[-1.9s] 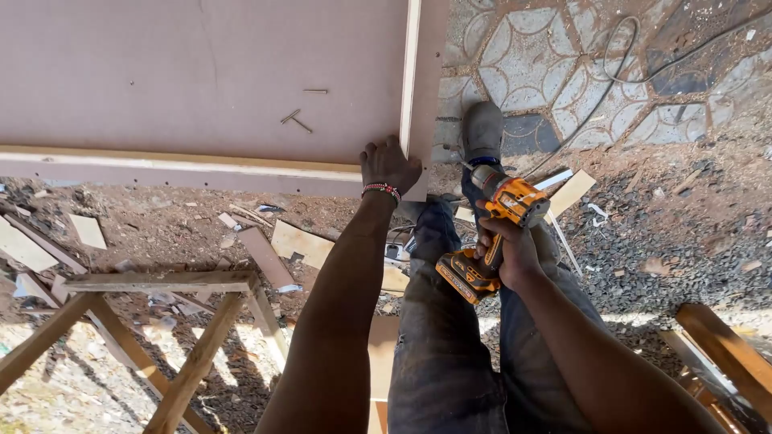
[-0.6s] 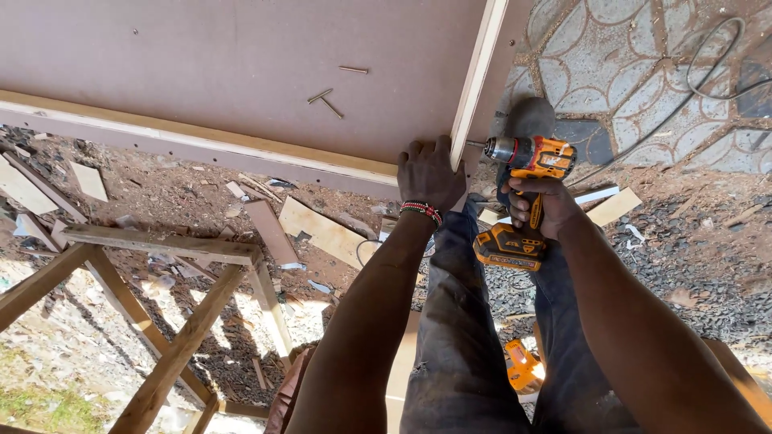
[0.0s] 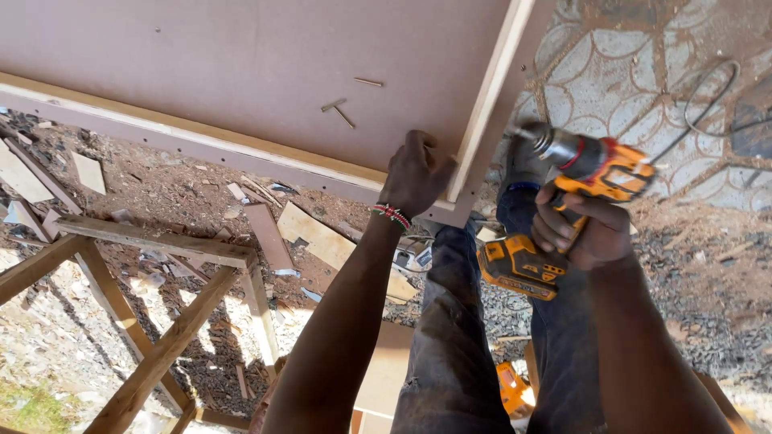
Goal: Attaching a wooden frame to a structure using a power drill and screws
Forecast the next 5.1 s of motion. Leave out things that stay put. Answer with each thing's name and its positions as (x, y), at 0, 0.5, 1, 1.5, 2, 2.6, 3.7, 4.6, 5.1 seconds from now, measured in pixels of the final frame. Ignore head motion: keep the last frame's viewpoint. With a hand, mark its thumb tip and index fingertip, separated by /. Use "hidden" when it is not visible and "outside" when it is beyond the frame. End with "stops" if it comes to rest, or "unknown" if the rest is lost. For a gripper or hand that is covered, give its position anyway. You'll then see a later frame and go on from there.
orange cordless drill: (596, 175) (450, 3) (415, 36) stops
long brass screw: hidden hidden (441, 140) (484, 157) (484, 151) (483, 151) hidden (431, 206) (434, 209)
left hand: (450, 157)/(433, 145) (378, 167)/(388, 155) (429, 138)/(440, 135) (473, 175)/(453, 132) (469, 177)/(458, 138) (469, 172)/(460, 138) (456, 192)/(449, 178) (425, 219)/(428, 216) (422, 216)/(420, 219)
right hand: (569, 197)/(535, 193) (443, 22)/outside (452, 71)/(482, 70) (505, 163)/(498, 166) (499, 154)/(496, 155) (492, 166)/(500, 153) (495, 192)/(493, 192) (430, 213)/(420, 213) (429, 216)/(422, 216)

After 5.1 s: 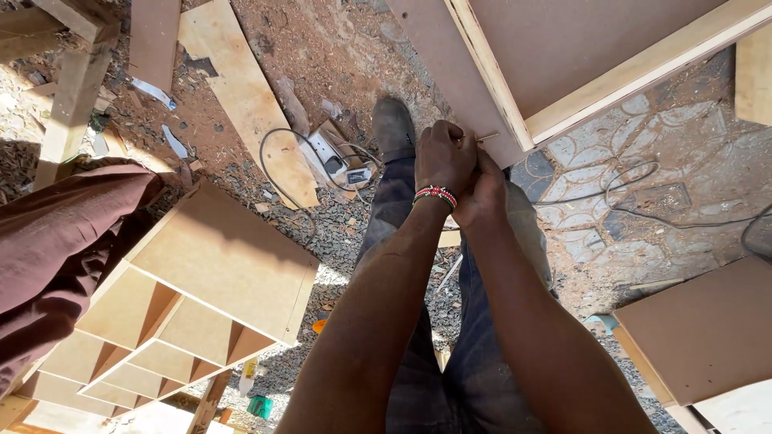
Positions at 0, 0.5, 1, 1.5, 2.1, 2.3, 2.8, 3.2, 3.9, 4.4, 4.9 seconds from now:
long brass screw: (487, 137) (490, 135) (491, 134) (491, 134) (491, 132) (490, 145) (544, 176) (551, 158) (563, 127) (562, 129) (568, 137)
left hand: (470, 136)/(459, 138) (476, 130)/(468, 155) (475, 141)/(472, 152) (478, 139)/(476, 149) (476, 138)/(476, 148) (475, 151)/(475, 160) (541, 185)/(540, 189) (564, 171)/(565, 160) (527, 151)/(558, 106) (527, 149)/(562, 104) (565, 153)/(581, 93)
right hand: (476, 141)/(462, 136) (499, 161)/(480, 158) (532, 123)/(528, 95) (507, 145)/(519, 112) (507, 145)/(514, 110) (553, 152)/(565, 142) (547, 195)/(531, 192) (570, 156)/(554, 162) (578, 136)/(566, 142) (566, 144)/(565, 141) (582, 151)/(569, 153)

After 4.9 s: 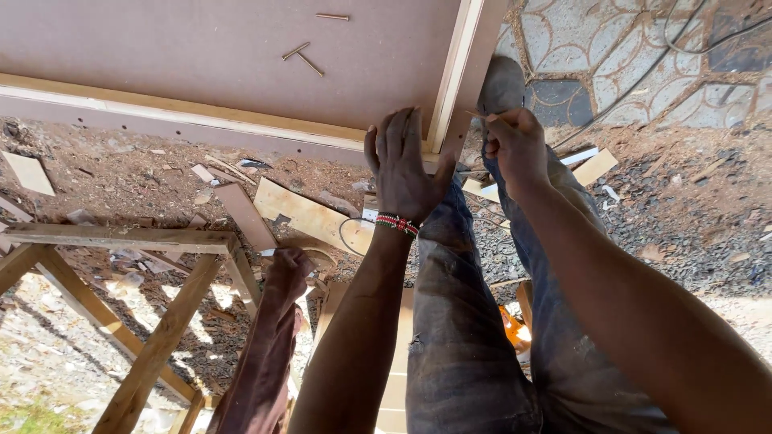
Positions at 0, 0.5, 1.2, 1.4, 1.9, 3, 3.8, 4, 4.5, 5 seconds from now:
orange cordless drill: outside outside outside outside (574, 205) (396, 311) (378, 276) (377, 267) (390, 287) (359, 272)
long brass screw: (475, 115) (438, 220) hidden hidden hidden hidden hidden hidden (403, 206) (400, 200)
left hand: (451, 151)/(417, 111) (411, 211)/(437, 202) (361, 259)/(385, 251) (339, 231)/(360, 231) (341, 146)/(318, 149) (377, 152)/(352, 152) (380, 151)/(351, 147) (387, 177)/(389, 183) (411, 191)/(419, 195) (421, 193)/(411, 197)
right hand: (493, 116)/(491, 122) (448, 207)/(453, 206) outside outside (519, 270)/(547, 257) (386, 317)/(399, 306) (373, 289)/(382, 271) (369, 277)/(377, 256) (390, 281)/(384, 262) (343, 265)/(336, 273)

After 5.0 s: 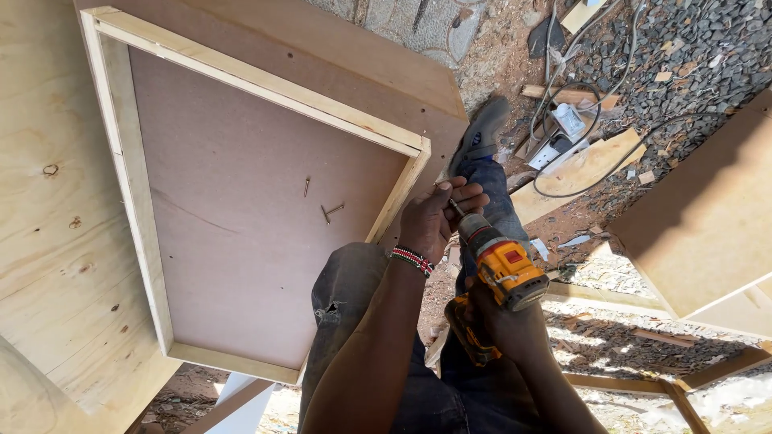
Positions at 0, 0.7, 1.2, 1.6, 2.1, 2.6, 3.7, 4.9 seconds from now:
orange cordless drill: (504, 268) (502, 247) (492, 253) (495, 250) (492, 250) (491, 255) (486, 250) (468, 262)
long brass screw: (451, 201) (426, 185) (429, 182) (430, 179) (430, 179) (425, 182) hidden (419, 191)
left hand: (449, 183)/(463, 182) (433, 181)/(436, 164) (435, 180)/(439, 164) (437, 178)/(440, 163) (394, 174)/(441, 153) (404, 174)/(437, 163) (408, 173)/(436, 158) (404, 171)/(437, 155)
right hand: (470, 288)/(476, 295) (468, 257)/(461, 262) (455, 257)/(460, 279) (457, 255)/(463, 275) (455, 257)/(455, 272) (451, 261)/(448, 272) (447, 253)/(452, 282) (442, 267)/(442, 265)

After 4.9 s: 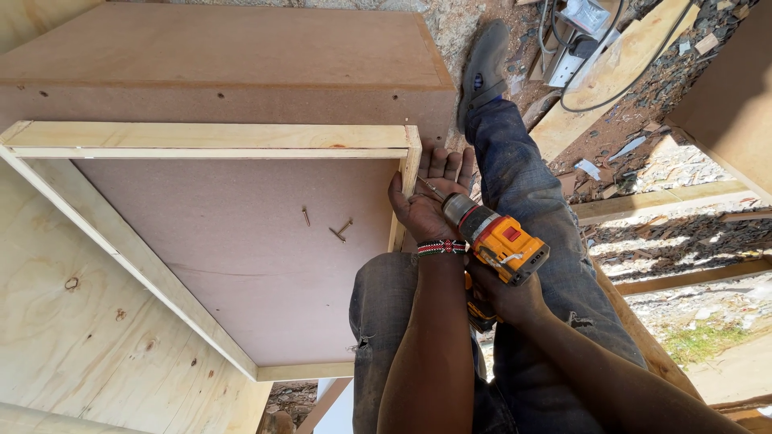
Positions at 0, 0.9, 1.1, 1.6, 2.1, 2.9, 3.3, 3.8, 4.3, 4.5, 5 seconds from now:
orange cordless drill: (502, 245) (497, 244) (496, 243) (491, 242) (489, 242) (483, 236) (477, 233) (473, 224) (475, 224) (470, 228) (460, 239)
long brass screw: (423, 182) (424, 185) (423, 183) (423, 185) (424, 188) (421, 186) (416, 182) (411, 178) (415, 174) (410, 177) (402, 181)
left hand: (396, 174)/(428, 141) (395, 172)/(437, 138) (395, 172)/(436, 137) (393, 172)/(436, 139) (394, 173)/(436, 140) (392, 173)/(439, 140) (391, 172)/(445, 143) (387, 148)/(445, 190) (347, 159)/(349, 69) (346, 161)/(345, 71) (342, 160)/(337, 68)
right hand: (475, 259)/(473, 256) (471, 257)/(453, 243) (469, 257)/(454, 242) (464, 258)/(457, 238) (459, 262)/(455, 242) (458, 256)/(453, 240) (456, 249)/(451, 234) (443, 239)/(453, 255) (443, 232)/(459, 246) (442, 243)/(448, 249) (440, 249)/(433, 239)

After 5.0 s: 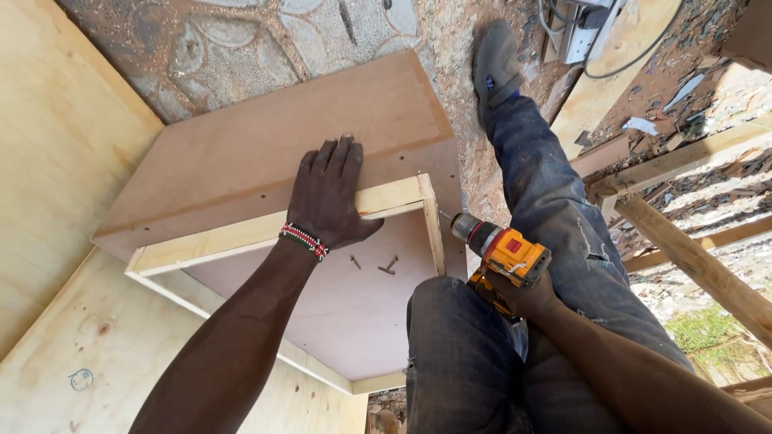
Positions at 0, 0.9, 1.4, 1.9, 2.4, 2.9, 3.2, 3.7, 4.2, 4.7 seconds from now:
orange cordless drill: (508, 254) (497, 246) (508, 221) (575, 206) (599, 302) (614, 372) (637, 409) (566, 395) (525, 420) (430, 364)
long brass screw: (356, 262) (356, 262) (356, 262) (358, 256) (361, 252) (429, 308) (456, 331) (490, 359) (477, 375) (479, 375)
left hand: (382, 218)/(359, 145) (379, 215)/(357, 142) (382, 212)/(362, 143) (361, 257)/(329, 262) (362, 256)/(365, 259) (444, 365)/(445, 363) (487, 401)/(494, 384) (493, 361)/(487, 353) (479, 379)/(478, 372) (477, 393)/(479, 385)
right hand: (491, 268)/(482, 260) (479, 260)/(486, 252) (502, 243)/(503, 233) (541, 233)/(539, 220) (552, 312)/(547, 293) (580, 380)/(574, 365) (601, 411)/(608, 414) (549, 398)/(557, 403) (514, 422)/(511, 422) (436, 371)/(428, 375)

